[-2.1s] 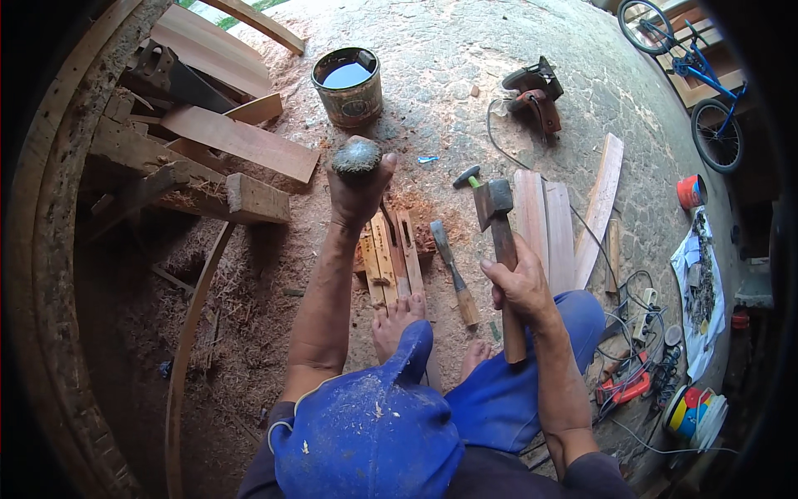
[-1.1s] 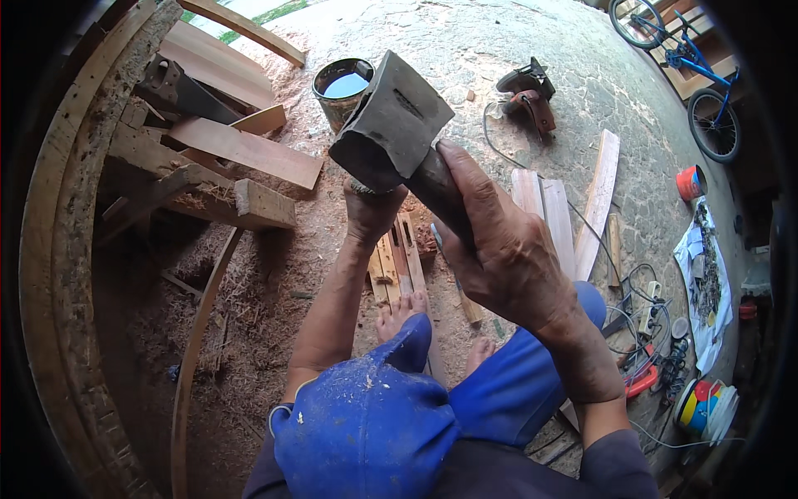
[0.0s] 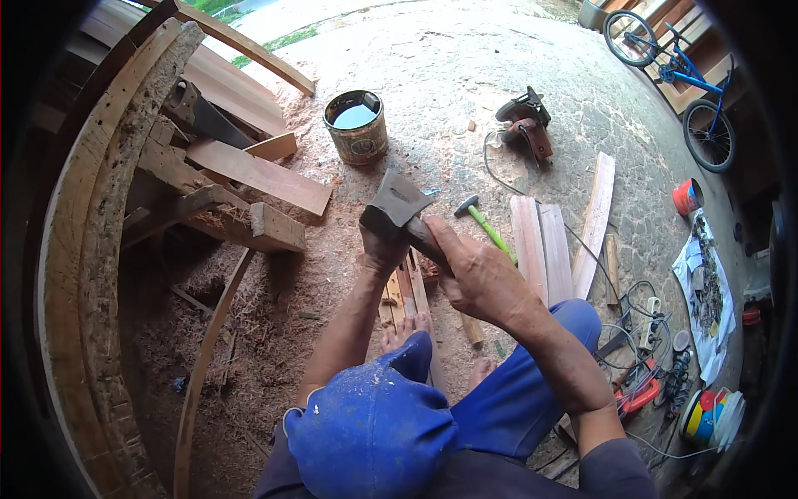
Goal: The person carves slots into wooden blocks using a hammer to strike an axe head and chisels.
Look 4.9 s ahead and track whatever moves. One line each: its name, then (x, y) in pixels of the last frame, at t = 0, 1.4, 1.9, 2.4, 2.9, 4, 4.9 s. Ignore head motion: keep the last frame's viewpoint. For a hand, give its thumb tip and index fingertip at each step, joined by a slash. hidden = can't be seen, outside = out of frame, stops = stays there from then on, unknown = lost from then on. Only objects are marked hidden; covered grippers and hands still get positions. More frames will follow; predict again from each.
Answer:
hatchet with wooden handle: (419, 230) (411, 194) (432, 254) (413, 221) (485, 168) (392, 164) (428, 204)
left hand: (413, 208)/(406, 200) (405, 202)/(397, 196) (409, 224)/(398, 208) (408, 213)/(394, 200) (406, 195)/(399, 196) (383, 174)/(381, 174) (396, 168)/(396, 176)
right hand: (451, 264)/(436, 212) (448, 246)/(435, 174) (447, 285)/(437, 230) (452, 251)/(429, 207) (444, 95)/(455, 38) (418, 206)/(408, 156) (441, 237)/(431, 194)

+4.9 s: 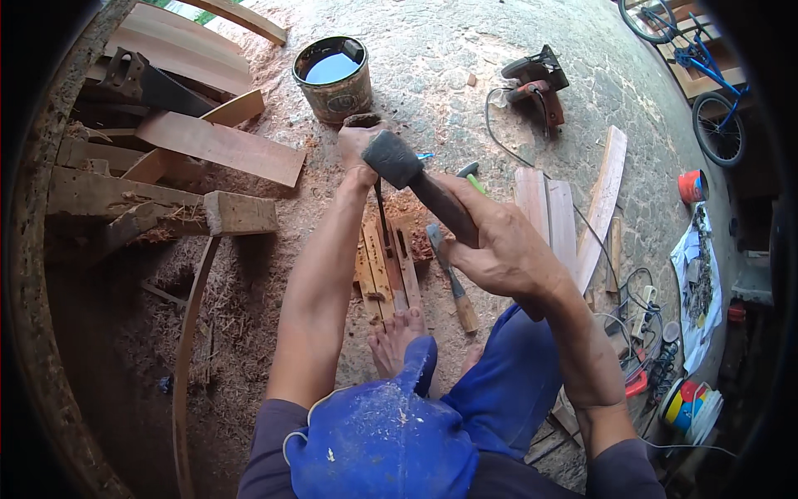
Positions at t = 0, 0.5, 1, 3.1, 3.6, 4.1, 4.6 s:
hatchet with wooden handle: (433, 196) (519, 214) (517, 223) (517, 231) (513, 231) (476, 231) (432, 204)
long chisel with mushroomed handle: (377, 185) (355, 184) (321, 211) (359, 178) (338, 190) (371, 187) (376, 197)
left hand: (386, 132)/(385, 141) (380, 142)/(373, 151) (367, 191)/(348, 173) (396, 156)/(384, 168) (369, 165)/(367, 188) (406, 177)/(391, 175) (404, 181)/(395, 168)
right hand: (448, 242)/(437, 181) (503, 247)/(512, 210) (500, 261)/(506, 217) (499, 260)/(507, 219) (496, 268)/(505, 221) (478, 276)/(487, 208) (464, 263)/(472, 160)

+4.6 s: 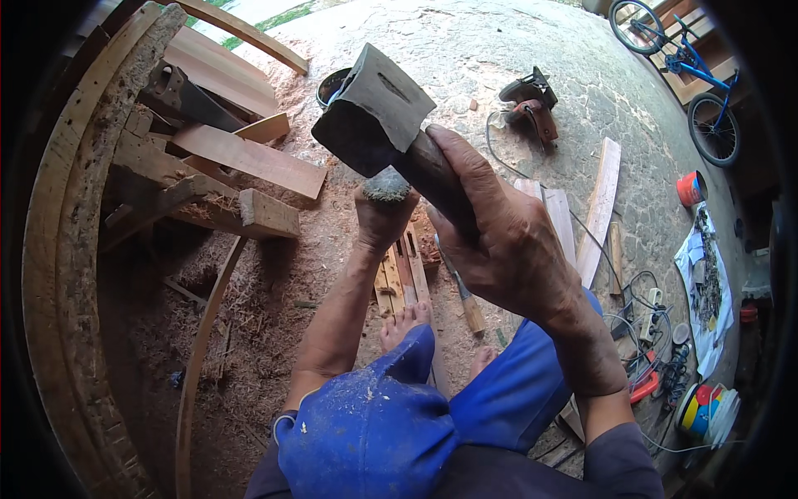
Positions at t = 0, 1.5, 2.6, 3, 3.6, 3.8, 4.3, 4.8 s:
hatchet with wooden handle: (421, 162) (404, 195) (415, 219) (633, 34) (544, 36) (408, 213) (642, 37) (379, 113)
long chisel with mushroomed handle: (387, 193) (392, 233) (381, 206) (377, 198) (372, 198) (374, 198) (376, 196) (378, 190)
left hand: (410, 180)/(403, 170) (399, 171)/(388, 159) (427, 206)/(420, 197) (405, 183)/(394, 185) (390, 180)/(385, 182) (417, 214)/(400, 202) (405, 184)/(393, 184) (392, 155)/(386, 147)
right hand: (451, 214)/(442, 126) (445, 230)/(427, 171) (459, 262)/(449, 221) (479, 115)/outside (458, 155)/(478, 43) (456, 240)/(443, 187) (495, 81)/(539, 14) (423, 186)/(417, 138)

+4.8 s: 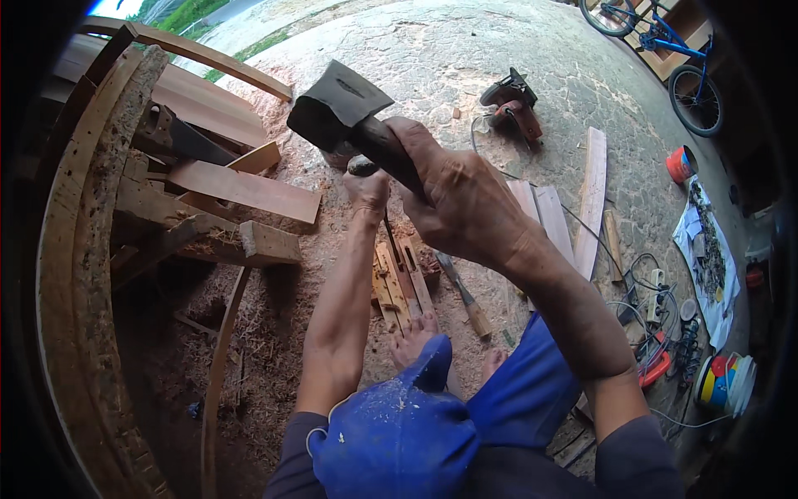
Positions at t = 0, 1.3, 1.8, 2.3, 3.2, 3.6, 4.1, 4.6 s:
hatchet with wooden handle: (372, 137) (492, 218) (502, 220) (508, 221) (497, 223) (502, 224) (499, 233) (497, 230)
long chisel with mushroomed handle: (379, 207) (385, 189) (382, 184) (388, 207) (361, 192) (387, 204) (368, 193) (363, 195)
left hand: (390, 171)/(383, 165) (401, 164)/(390, 164) (397, 159)/(396, 168) (388, 165)/(389, 174) (387, 170)/(383, 183) (412, 186)/(390, 182) (396, 173)/(384, 183) (392, 172)/(386, 186)
right hand: (420, 203)/(410, 158) (477, 242)/(482, 215) (482, 244)/(487, 220) (487, 242)/(493, 219) (482, 248)/(485, 221) (486, 250)/(490, 225) (485, 256)/(488, 229) (483, 256)/(486, 227)

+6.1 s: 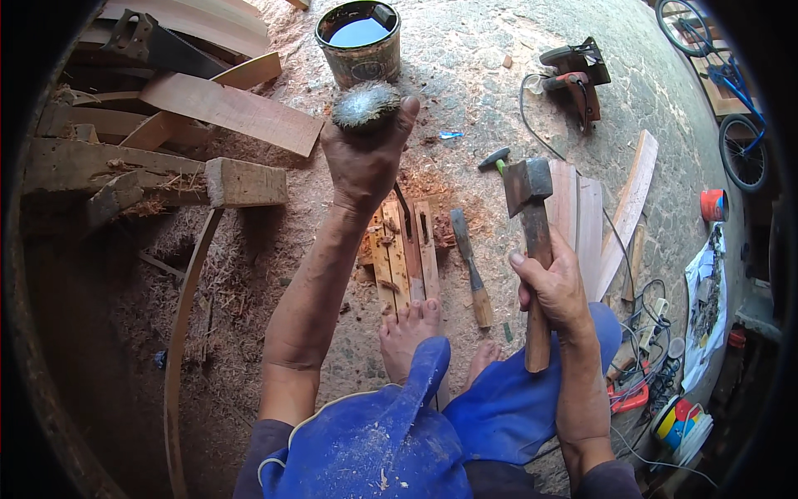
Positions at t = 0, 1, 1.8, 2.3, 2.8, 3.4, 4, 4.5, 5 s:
hatchet with wooden handle: (535, 231) (542, 231) (551, 238) (551, 236) (511, 189) (436, 127) (442, 133) outside hidden
long chisel with mushroomed handle: (373, 125) (381, 119) (383, 116) (381, 123) (391, 126) (404, 194) (410, 206) (399, 121) (401, 130)
left hand: (419, 105)/(408, 108) (416, 96)/(411, 109) (411, 92)/(406, 102) (418, 102)/(416, 120) (429, 120)/(426, 124) (427, 103)/(417, 85) (429, 114)/(418, 95) (427, 106)/(419, 100) (433, 122)/(430, 115)
right hand: (514, 257)/(522, 224) (521, 256)/(527, 223) (529, 258)/(534, 236) (527, 265)/(533, 233) (510, 241)/(527, 163) (493, 183)/(484, 142) (496, 193)/(485, 152) (568, 66)/(580, 6) unknown

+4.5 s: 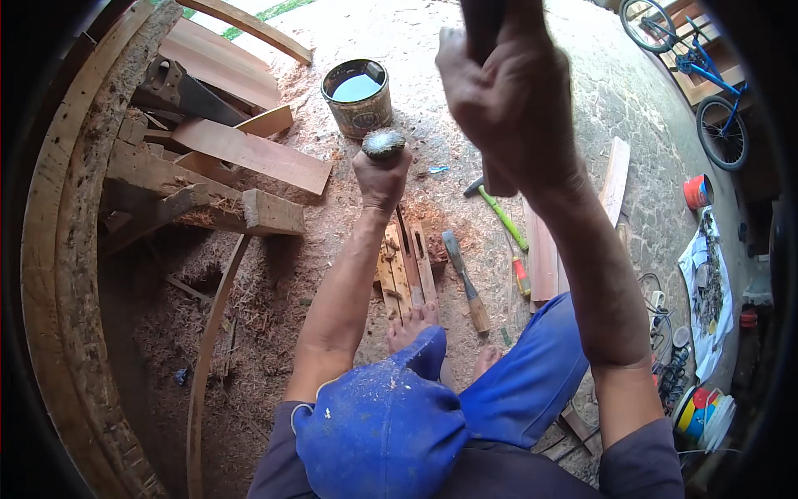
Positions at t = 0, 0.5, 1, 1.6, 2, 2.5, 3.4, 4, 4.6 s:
hatchet with wooden handle: (486, 37) (579, 57) outside (407, 117) (399, 112) (402, 154) (512, 232) (519, 239) (519, 233)
long chisel with mushroomed handle: (387, 160) (389, 166) (384, 177) (379, 169) (378, 180) (399, 219) (388, 186) (420, 267) (366, 186)
left hand: (406, 146)/(400, 142) (412, 158)/(409, 153) (402, 166)/(396, 164) (405, 157)/(397, 157) (392, 135)/(389, 135) (405, 141)/(398, 130) (397, 138)/(393, 146) (456, 243)/(430, 229) (395, 167)/(387, 176)
right hand: (463, 103)/(461, 66) outside (533, 66)/outside (450, 182)/(438, 112) (436, 170)/(425, 110) (447, 180)/(435, 156) (493, 256)/(501, 229) (501, 259)/(508, 236) (501, 254)/(505, 237)

